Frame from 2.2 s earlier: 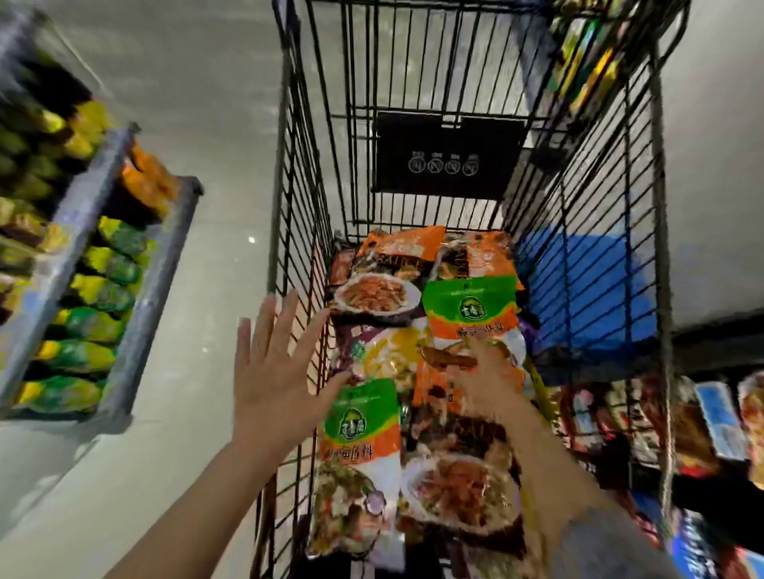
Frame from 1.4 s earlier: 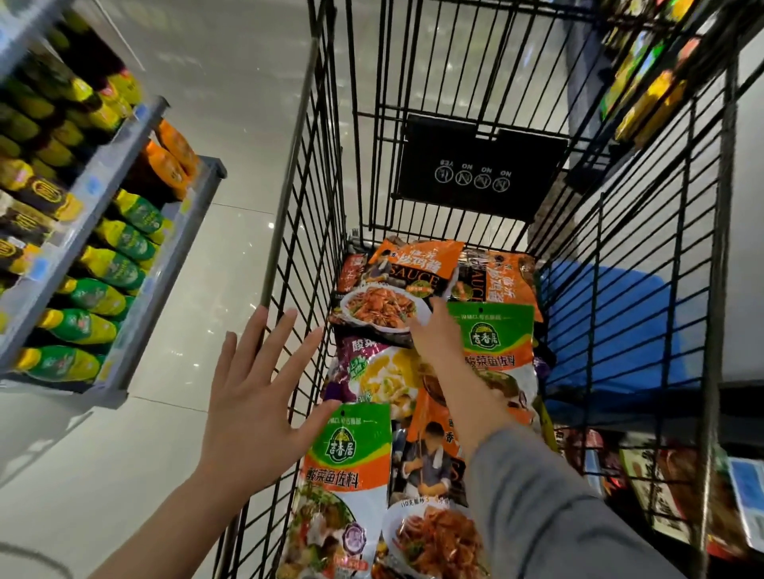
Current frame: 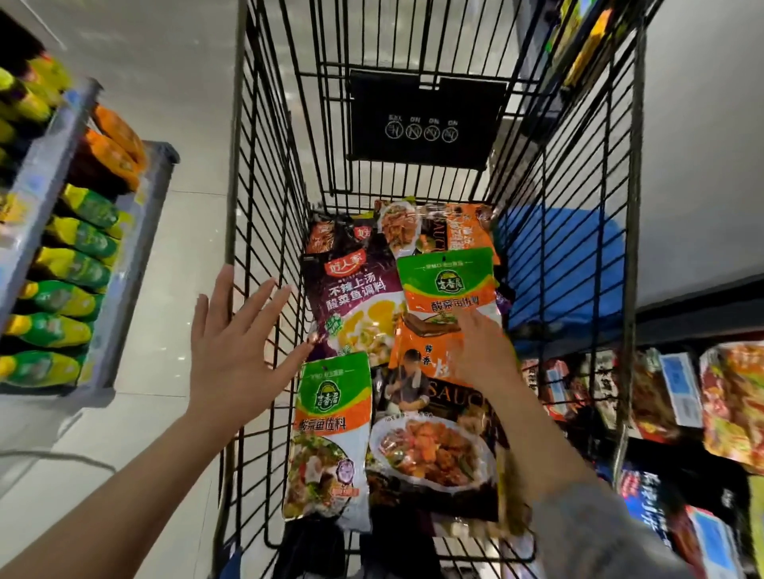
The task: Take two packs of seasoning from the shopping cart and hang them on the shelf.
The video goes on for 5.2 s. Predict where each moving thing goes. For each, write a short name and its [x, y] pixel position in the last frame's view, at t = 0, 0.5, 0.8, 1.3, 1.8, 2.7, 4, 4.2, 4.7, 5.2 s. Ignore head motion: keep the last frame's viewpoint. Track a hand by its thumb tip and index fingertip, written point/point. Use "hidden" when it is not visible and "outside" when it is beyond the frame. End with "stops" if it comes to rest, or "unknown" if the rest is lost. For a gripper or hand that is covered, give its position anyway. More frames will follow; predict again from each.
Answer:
orange and black chicken sauce packs: [434, 418] [440, 425] [447, 433] [458, 474] [465, 546] [527, 465] [514, 397] [517, 396] [524, 402] [546, 473]
green and white pickled fish seasoning packs: [331, 439] [331, 439] [331, 439] [331, 439] [331, 439] [366, 424] [415, 309] [412, 313] [418, 314] [450, 337]
left hand: [308, 341]/[283, 286] [309, 344]/[282, 295] [311, 342]/[281, 296] [310, 344]/[284, 307] [305, 346]/[286, 306] [404, 344]/[412, 340] [426, 270]/[426, 250] [430, 270]/[432, 252] [430, 266]/[437, 255] [439, 327]/[440, 314]
right hand: [449, 339]/[456, 307] [455, 358]/[456, 339] [448, 353]/[466, 331] [460, 356]/[462, 346] [518, 428]/[515, 396] [564, 417]/[553, 403] [565, 424]/[553, 397] [563, 426]/[549, 399] [566, 427]/[553, 400] [556, 437]/[549, 410]

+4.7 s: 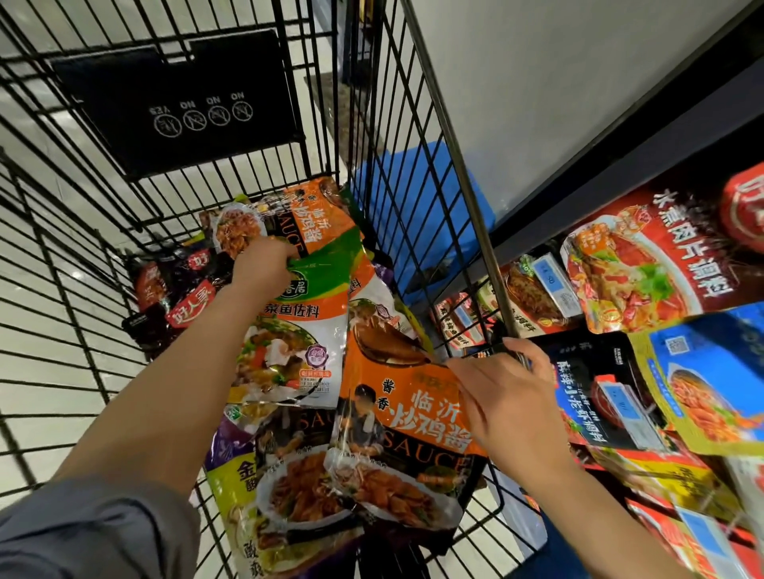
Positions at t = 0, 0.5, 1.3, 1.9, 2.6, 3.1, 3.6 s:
orange and black chicken sauce packs: [406, 436] [412, 445] [400, 509] [484, 501] [514, 524] outside hidden
green and white pickled fish seasoning packs: [296, 331] [319, 365] [286, 495] [319, 510] [315, 529] outside hidden
left hand: [288, 270]/[292, 255] [307, 353]/[300, 339] [280, 473]/[273, 423] [303, 485]/[292, 454] [282, 486]/[280, 475] [323, 556]/[315, 553] unknown
right hand: [478, 385]/[456, 365] [472, 401]/[455, 379] [444, 423]/[442, 422] [549, 483]/[516, 446] [606, 505]/[571, 482] outside unknown

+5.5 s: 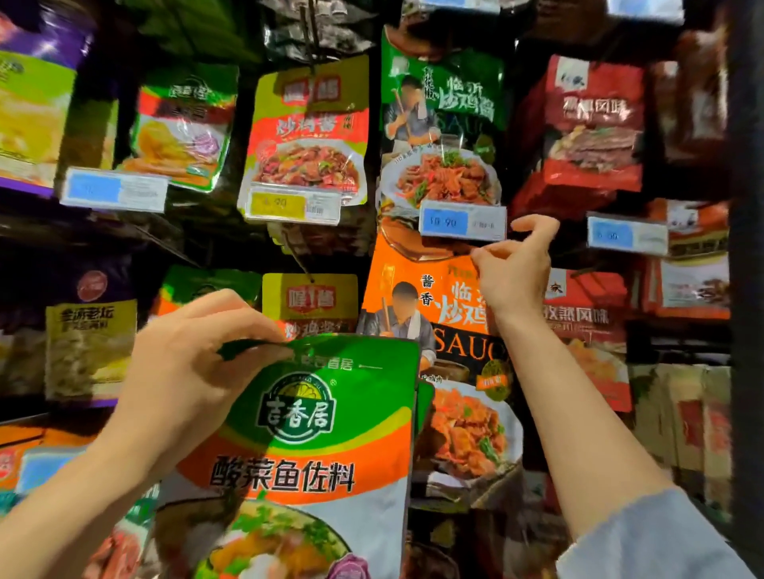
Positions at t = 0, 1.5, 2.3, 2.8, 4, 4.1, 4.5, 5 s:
orange and black chicken sauce packs: [444, 346] [452, 348] [505, 359] [500, 376] [417, 339] stops
green and white pickled fish seasoning packs: [286, 478] [341, 437] [406, 392] [399, 393] [286, 493] [276, 497] [212, 552] outside
left hand: [271, 361]/[277, 342] [340, 329]/[341, 319] [402, 279]/[399, 266] [392, 282]/[391, 273] [286, 353]/[281, 333] [273, 355]/[267, 334] [196, 398]/[183, 376] outside
right hand: [480, 250]/[513, 226] [478, 242]/[527, 188] [466, 238]/[491, 187] [462, 256]/[499, 204] [395, 345]/[391, 324] [397, 340]/[378, 329] [325, 418]/[328, 429] [136, 454]/[133, 401]

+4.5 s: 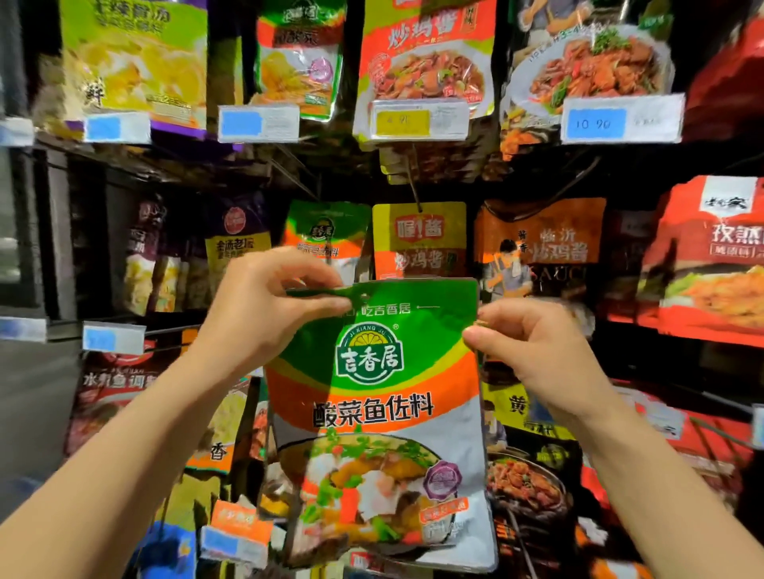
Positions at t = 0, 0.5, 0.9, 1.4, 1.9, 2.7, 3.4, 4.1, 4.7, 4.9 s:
green and white pickled fish seasoning packs: [380, 424] [223, 456] [15, 538] outside [137, 334] [241, 258] [262, 243] [283, 247] [298, 253] [303, 255]
left hand: [358, 302]/[347, 283] [169, 347]/[168, 323] [60, 400]/[37, 384] outside [113, 216]/[93, 196] [220, 155]/[204, 140] [228, 143]/[202, 123] [258, 214]/[228, 161] [295, 259]/[291, 209] [300, 263]/[294, 215]
right hand: [460, 331]/[466, 340] [309, 347]/[302, 306] [132, 402]/[130, 375] [28, 317]/[28, 315] [195, 229]/[183, 219] [284, 168]/[299, 140] [295, 150]/[322, 98] [317, 186]/[332, 150] [295, 253]/[298, 210] [303, 261]/[304, 217]

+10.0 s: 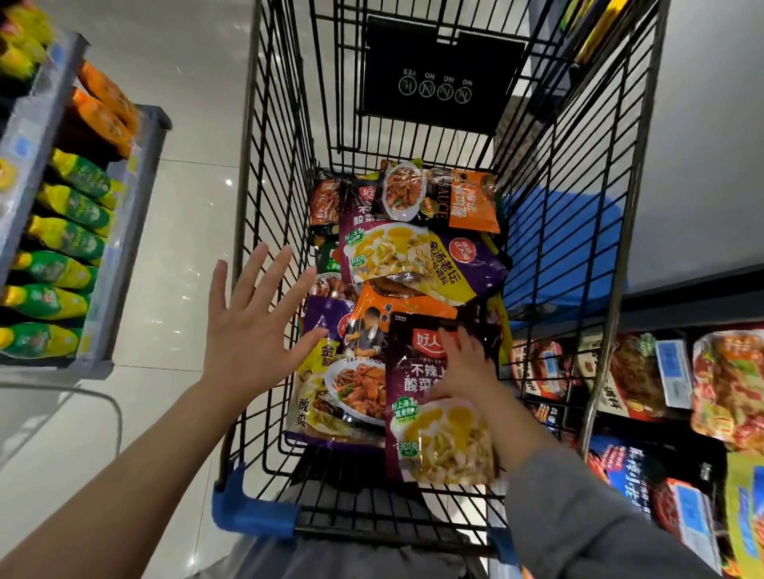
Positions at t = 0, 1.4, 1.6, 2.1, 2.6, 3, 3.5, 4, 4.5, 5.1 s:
maroon pickled fish seasoning packs: [442, 400] [440, 397] [439, 398] [442, 426] [441, 427] [440, 443] [460, 425] [455, 387] [449, 393] [451, 392]
left hand: [322, 321]/[309, 264] [318, 321]/[304, 268] [317, 322]/[305, 270] [439, 397]/[438, 371] [437, 397]/[450, 374] [429, 425]/[436, 416] [484, 395]/[489, 387] [451, 241]/[449, 231] [469, 251]/[471, 236] [446, 249]/[451, 225]
right hand: [422, 391]/[443, 326] [472, 326]/[465, 321] [469, 331]/[460, 323] [494, 394]/[473, 375] [507, 390]/[499, 389] [500, 440]/[489, 428] [553, 419]/[541, 416] [554, 371]/[541, 360] [572, 364]/[548, 360] [567, 355]/[547, 354]

